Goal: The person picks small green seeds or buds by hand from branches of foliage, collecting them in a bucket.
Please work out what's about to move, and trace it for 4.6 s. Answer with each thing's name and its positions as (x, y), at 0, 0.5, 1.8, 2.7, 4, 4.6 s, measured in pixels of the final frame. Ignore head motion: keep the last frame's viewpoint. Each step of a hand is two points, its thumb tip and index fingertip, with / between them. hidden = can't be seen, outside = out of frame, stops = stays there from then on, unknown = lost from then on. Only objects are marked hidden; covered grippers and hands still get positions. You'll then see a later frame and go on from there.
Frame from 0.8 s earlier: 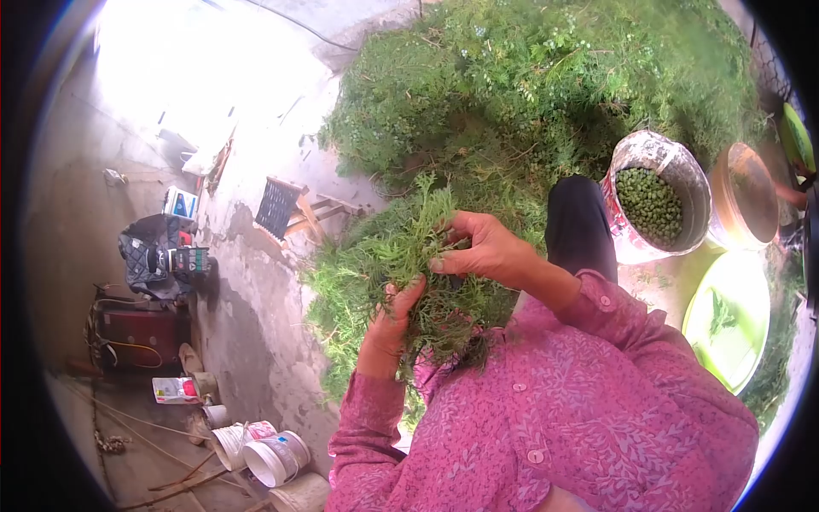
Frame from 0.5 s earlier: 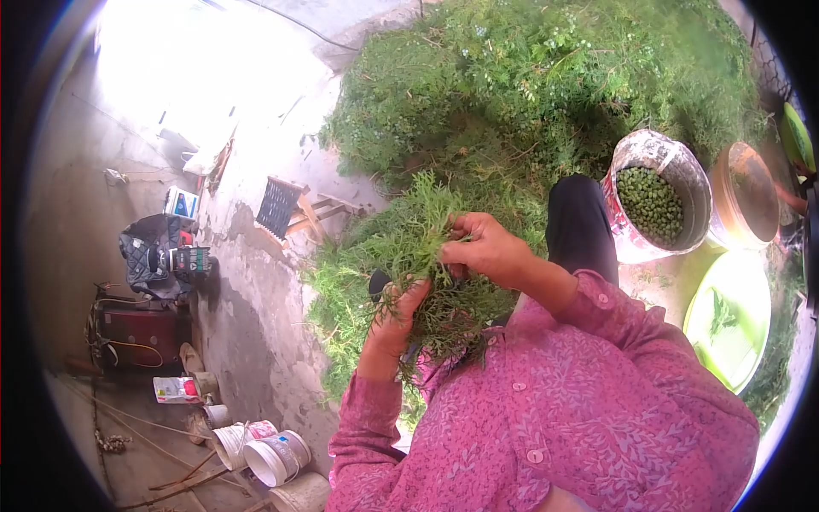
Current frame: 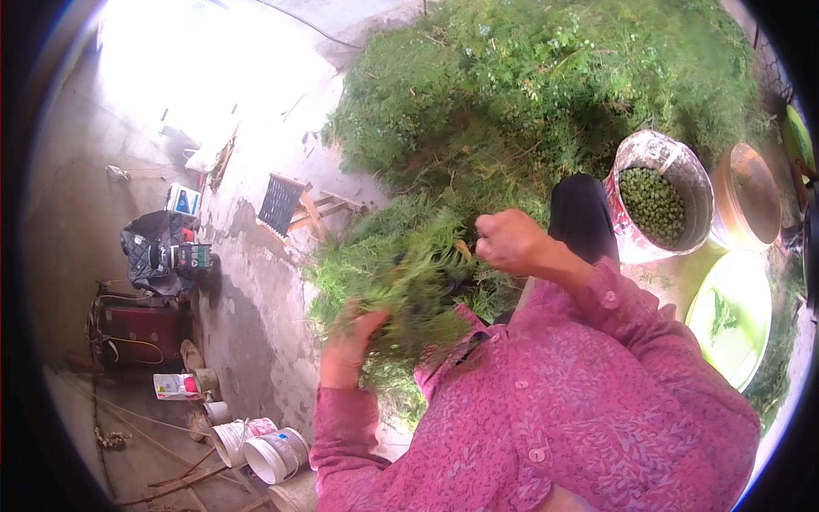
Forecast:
leafy green cypress sprig: (403, 288) (394, 278) (332, 271) hidden hidden hidden
cypress branch with long bare stem: hidden hidden hidden hidden (448, 121) (422, 124)
handful of green seeds: hidden (455, 250) (634, 187) hidden hidden hidden
left hand: (381, 305)/(379, 296) (387, 289)/(398, 274) (340, 310)/(329, 288) (385, 143)/(401, 144) (461, 144)/(439, 119) (391, 123)/(396, 120)
right hand: (484, 245)/(492, 236) (433, 273)/(426, 251) (633, 195)/(646, 181) (508, 184)/(514, 177) (452, 97)/(443, 107) (472, 78)/(463, 83)

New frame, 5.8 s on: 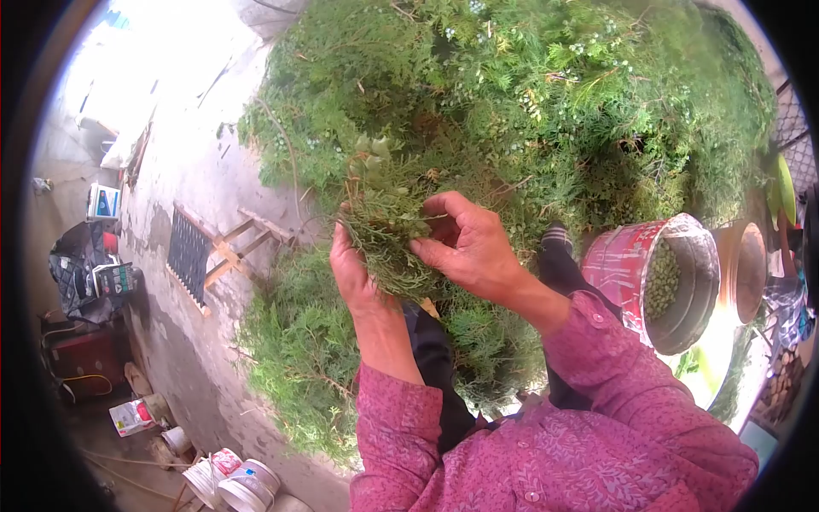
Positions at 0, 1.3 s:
cypress branch with long bare stem: (384, 215) (342, 260)
left hand: (347, 218)/(362, 199) (325, 243)/(327, 228)
right hand: (416, 248)/(426, 212) (452, 220)/(444, 214)

